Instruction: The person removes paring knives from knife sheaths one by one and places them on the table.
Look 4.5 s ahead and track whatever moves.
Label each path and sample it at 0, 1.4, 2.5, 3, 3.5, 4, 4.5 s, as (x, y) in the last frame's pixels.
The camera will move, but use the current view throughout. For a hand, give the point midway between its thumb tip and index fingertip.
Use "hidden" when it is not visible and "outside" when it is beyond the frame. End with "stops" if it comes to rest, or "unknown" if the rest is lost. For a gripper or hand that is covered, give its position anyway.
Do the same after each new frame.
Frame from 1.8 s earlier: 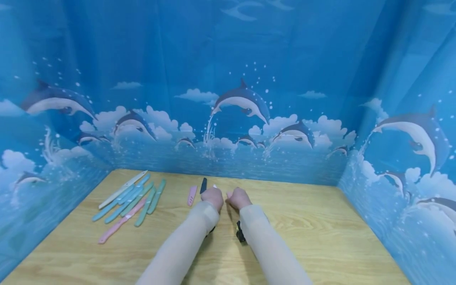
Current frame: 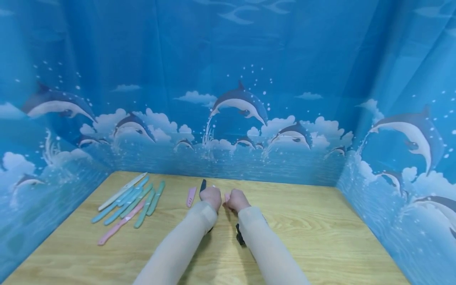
green paring knife: (155, 200) hidden (157, 197) (160, 196) (175, 188) (201, 189) (219, 197)
green knife sheath: (160, 188) (160, 188) (164, 189) (164, 188) (182, 180) (214, 183) (233, 194)
left hand: (215, 198) (159, 190) (156, 199) (158, 197) (173, 191) (197, 193) (215, 200)
right hand: (225, 206) (225, 207) (224, 207) (225, 199) (229, 190) (235, 194) (240, 193)

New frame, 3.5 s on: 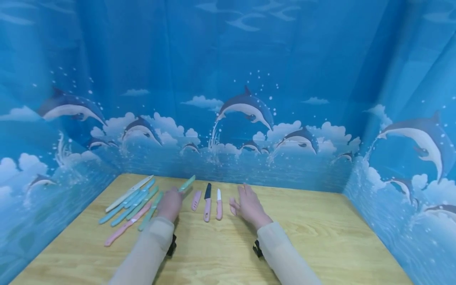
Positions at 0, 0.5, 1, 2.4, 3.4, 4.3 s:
green paring knife: (180, 191) (206, 193) (225, 201) (233, 211) stops
green knife sheath: (188, 183) (219, 187) (238, 198) (243, 210) stops
left hand: (179, 194) (202, 197) (220, 204) (232, 213) stops
right hand: (234, 194) (240, 198) (245, 197) (240, 213) stops

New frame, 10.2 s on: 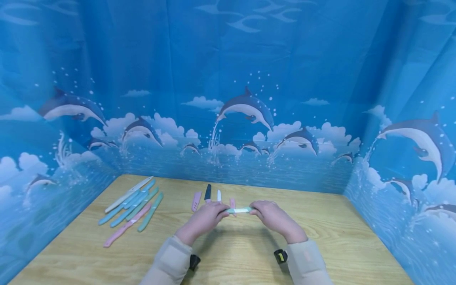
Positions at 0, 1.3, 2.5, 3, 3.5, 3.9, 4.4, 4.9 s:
green paring knife: (234, 211) (234, 196) (245, 211) stops
green knife sheath: (251, 210) (264, 198) (257, 202) (259, 205) (258, 207) stops
left hand: (229, 213) (230, 204) (245, 209) (244, 209) (243, 208) (239, 197) (199, 187) (170, 194)
right hand: (248, 213) (264, 201) (256, 209) stops

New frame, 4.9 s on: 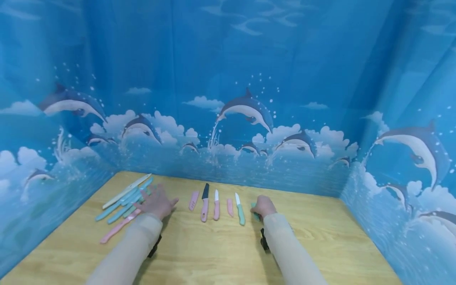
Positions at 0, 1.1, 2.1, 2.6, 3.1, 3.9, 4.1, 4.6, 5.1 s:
green paring knife: hidden (151, 207) (159, 198) (196, 195) (226, 204) (236, 212) stops
green knife sheath: hidden (159, 197) (167, 192) (207, 190) (240, 203) (247, 212) (247, 212) stops
left hand: (168, 192) (152, 211) (157, 201) (193, 199) (224, 206) (238, 214) stops
right hand: (254, 211) (253, 211) (257, 195) (250, 196) (248, 203) (243, 215) (242, 215) stops

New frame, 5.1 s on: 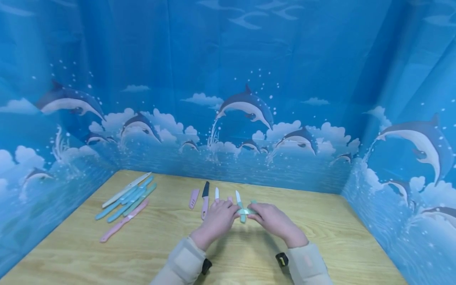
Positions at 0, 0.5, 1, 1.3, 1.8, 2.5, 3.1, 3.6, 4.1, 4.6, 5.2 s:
green knife sheath: (250, 211) (251, 211) (252, 211) (254, 212) (255, 212) (257, 211) (257, 211) (258, 210) (259, 211) (260, 210) (269, 204)
right hand: (245, 215) (246, 216) (246, 216) (248, 216) (249, 216) (252, 215) (252, 214) (252, 214) (252, 214) (253, 214) (266, 205)

